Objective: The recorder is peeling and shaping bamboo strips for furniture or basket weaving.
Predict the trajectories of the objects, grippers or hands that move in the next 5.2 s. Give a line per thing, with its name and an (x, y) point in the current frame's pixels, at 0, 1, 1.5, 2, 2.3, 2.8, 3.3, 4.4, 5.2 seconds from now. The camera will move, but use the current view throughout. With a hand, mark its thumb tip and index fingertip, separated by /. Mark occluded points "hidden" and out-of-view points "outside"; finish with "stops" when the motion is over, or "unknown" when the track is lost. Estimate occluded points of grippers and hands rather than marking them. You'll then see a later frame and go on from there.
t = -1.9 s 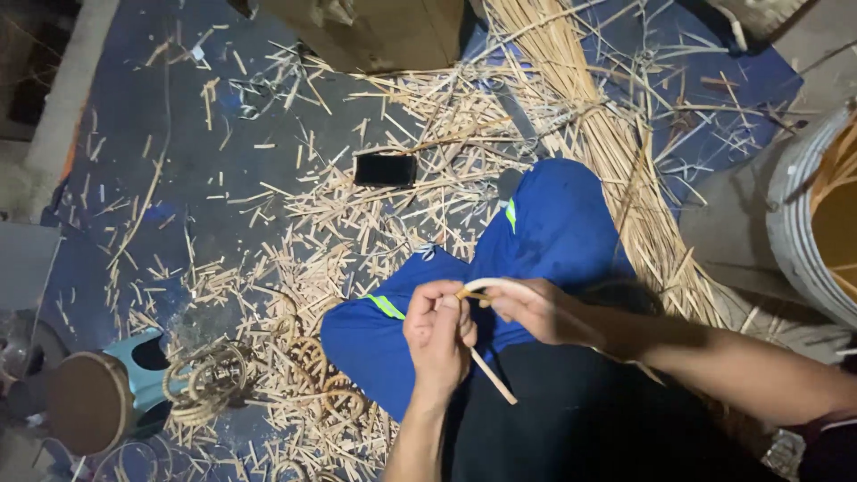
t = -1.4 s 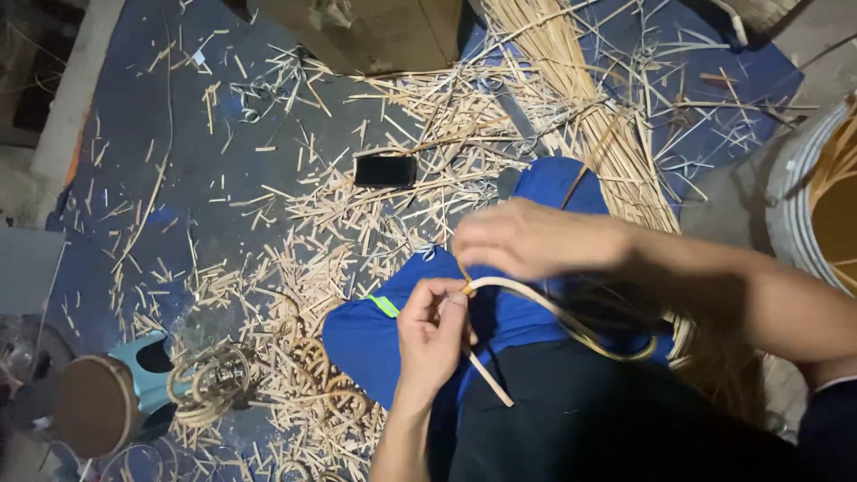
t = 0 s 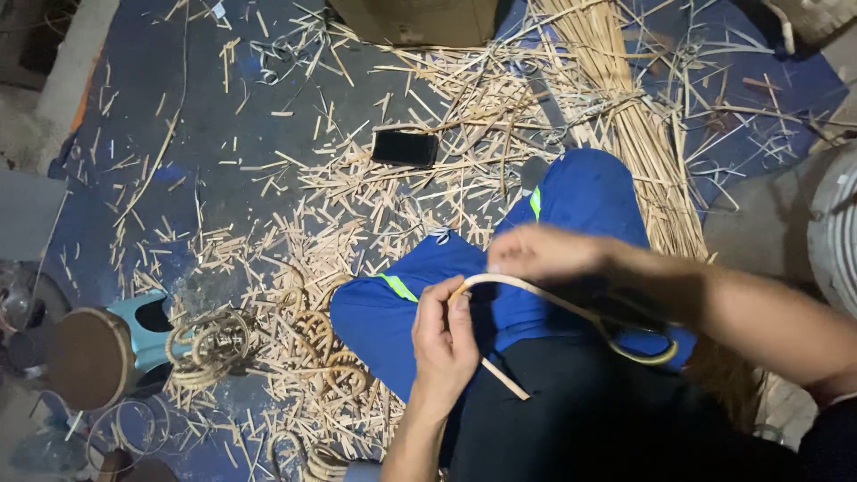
U-shaped rattan rod: (465, 285) (475, 279) (463, 293) (460, 292) (459, 289) (459, 296) (466, 298) (454, 297) (483, 292)
thin orange binding strip: (482, 272) (473, 268) (486, 298) (453, 282) (482, 317) (464, 287) (465, 275) (556, 215) (516, 320)
left hand: (459, 297)/(458, 280) (469, 288)/(466, 277) (454, 302)/(455, 293) (459, 298)/(452, 293) (454, 299)/(455, 286) (454, 296)/(451, 287) (461, 305)/(462, 296) (455, 297)/(463, 285) (481, 302)/(483, 284)
right hand: (493, 272)/(501, 278) (478, 259)/(479, 259) (492, 304)/(495, 314) (464, 284)/(459, 265) (509, 334)/(498, 336) (484, 307)/(474, 294) (472, 262)/(470, 270) (507, 317)/(486, 293) (492, 297)/(490, 317)

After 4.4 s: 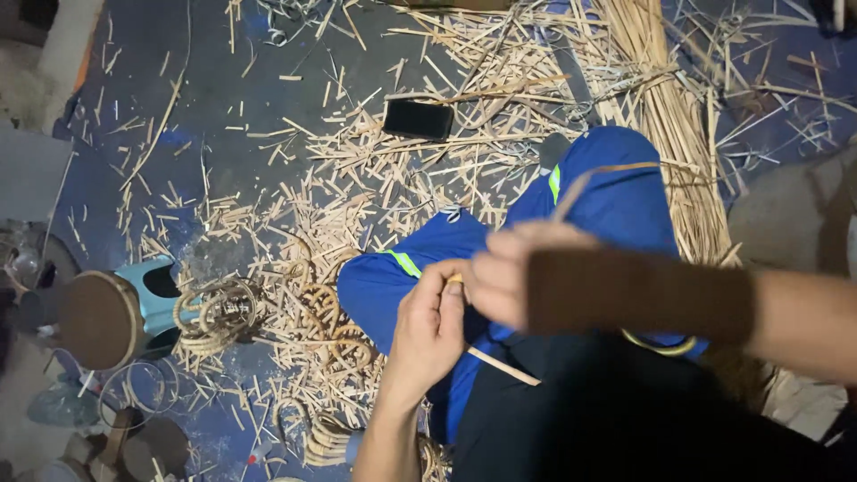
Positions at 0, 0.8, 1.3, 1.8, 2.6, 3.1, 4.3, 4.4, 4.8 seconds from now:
U-shaped rattan rod: (455, 281) (486, 276) (495, 305) (461, 272) (406, 245) (398, 243) (502, 286) (503, 283) (497, 297)
thin orange binding strip: (569, 198) (518, 306) (502, 301) (482, 291) (479, 291) (503, 258) (530, 335) (533, 331) (503, 250)
left hand: (456, 281)/(465, 268) (483, 286)/(486, 268) (499, 304)/(497, 291) (452, 278)/(458, 260) (404, 251)/(408, 233) (395, 247)/(401, 233) (497, 279)/(509, 275) (496, 280)/(511, 275) (499, 300)/(504, 287)
right hand: (510, 304)/(489, 279) (495, 281)/(492, 301) (514, 301)/(515, 314) (501, 316)/(496, 321) (538, 336)/(534, 337) (545, 268)/(522, 268) (585, 409)/(604, 408) (561, 365)/(566, 372) (513, 209)/(517, 214)

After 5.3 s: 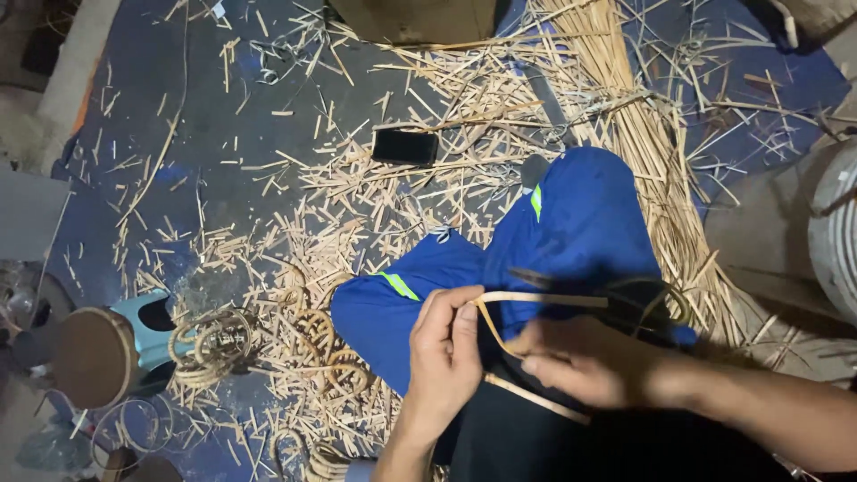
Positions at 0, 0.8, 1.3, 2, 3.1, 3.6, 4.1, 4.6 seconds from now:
U-shaped rattan rod: (474, 305) (484, 304) (479, 310) (469, 301) (483, 291) (484, 298) (475, 349) (468, 319)
thin orange binding strip: (498, 337) (503, 329) (498, 328) (506, 325) (497, 312) (497, 309) (556, 216) (505, 252)
large metal scissors: (600, 295) (600, 295) (600, 295) (600, 295) (600, 295) (600, 295) (600, 295) (576, 304)
left hand: (469, 304)/(477, 290) (479, 304)/(487, 290) (478, 309)/(489, 292) (463, 301)/(470, 288) (477, 299)/(484, 277) (479, 302)/(486, 287) (487, 313)/(487, 320) (492, 319)/(496, 317)
right hand: (526, 365)/(506, 350) (531, 353)/(523, 344) (536, 381)/(523, 360) (550, 342)/(535, 323) (516, 328)/(506, 328) (502, 320)/(498, 319) (517, 302)/(496, 284) (582, 310)/(587, 294)

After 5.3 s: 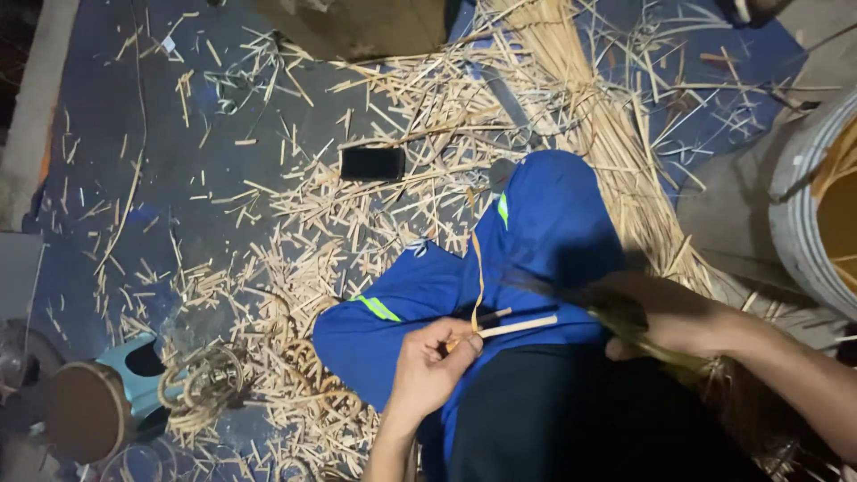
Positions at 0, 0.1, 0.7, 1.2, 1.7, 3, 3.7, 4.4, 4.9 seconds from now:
U-shaped rattan rod: (458, 343) (458, 345) (452, 344) (471, 338) (471, 326) (475, 326) (478, 330) (480, 332) (486, 333)
thin orange binding strip: (479, 278) (484, 281) (467, 301) (491, 302) (490, 324) (490, 324) (493, 316) (491, 319) (501, 332)
large metal scissors: (589, 303) (575, 301) (584, 277) (577, 266) stops
left hand: (477, 341)/(480, 338) (480, 343)/(480, 340) (476, 341)/(477, 335) (490, 338)/(489, 326) (478, 330)/(479, 320) (483, 330)/(484, 315) (488, 332)/(486, 303) (490, 330)/(479, 296) (494, 336)/(476, 296)
right hand: (602, 358)/(588, 304) (588, 357)/(578, 307) (609, 313)/(602, 271) (489, 314)/(489, 311) (511, 315)/(488, 318) (501, 342)/(502, 325) (506, 326)/(496, 313) (504, 323)/(493, 327) (507, 326)/(501, 322)

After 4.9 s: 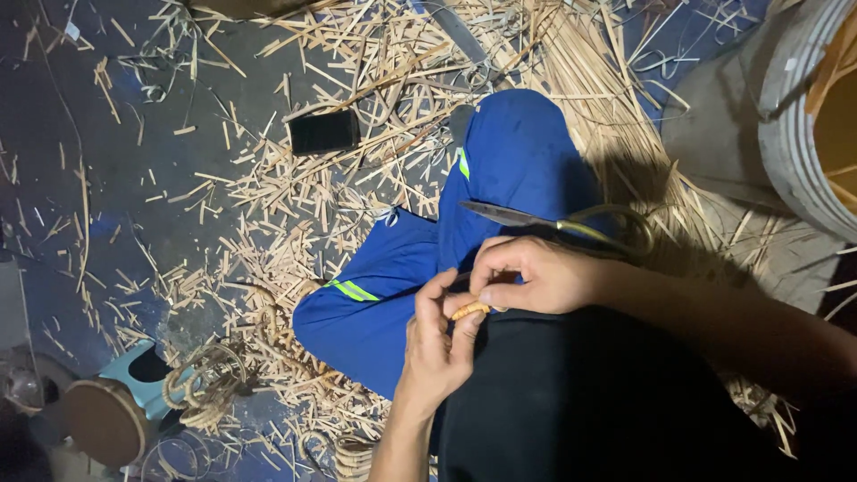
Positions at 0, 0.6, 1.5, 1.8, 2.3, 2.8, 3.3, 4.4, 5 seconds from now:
left hand: (476, 311)/(450, 272) (475, 311)/(455, 277) (481, 310)/(466, 279) (477, 307)/(459, 276) (477, 309)/(458, 277) (478, 311)/(469, 285) (471, 309)/(459, 282) (478, 314)/(477, 304) (476, 308)/(475, 296)
right hand: (487, 301)/(481, 296) (488, 304)/(487, 303) (484, 287)/(493, 293) (489, 278)/(490, 280) (493, 306)/(488, 301) (494, 306)/(492, 302) (492, 302)/(483, 300) (498, 303)/(495, 301) (493, 302)/(494, 289)

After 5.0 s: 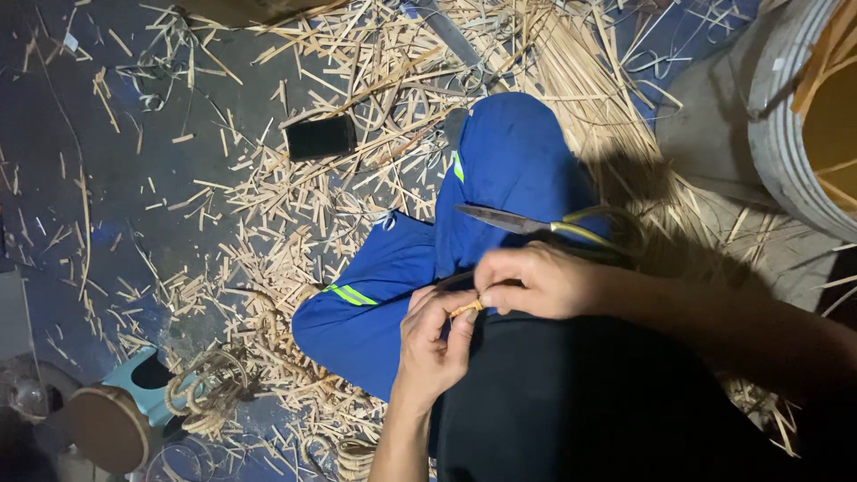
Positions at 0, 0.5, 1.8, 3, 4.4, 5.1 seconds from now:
U-shaped rattan rod: (462, 309) (464, 306) (472, 321) (466, 317) (449, 319) (408, 363)
thin orange binding strip: (478, 304) (480, 298) (478, 308) (475, 304) (443, 281) hidden
left hand: (472, 310)/(471, 298) (472, 306)/(471, 298) (472, 322)/(469, 305) (470, 313)/(470, 291) (457, 318)/(439, 301) (409, 401)/(428, 367)
right hand: (490, 304)/(490, 291) (491, 304)/(490, 301) (495, 314)/(489, 295) (485, 300)/(503, 307) (466, 278)/(463, 273) (445, 371)/(456, 362)

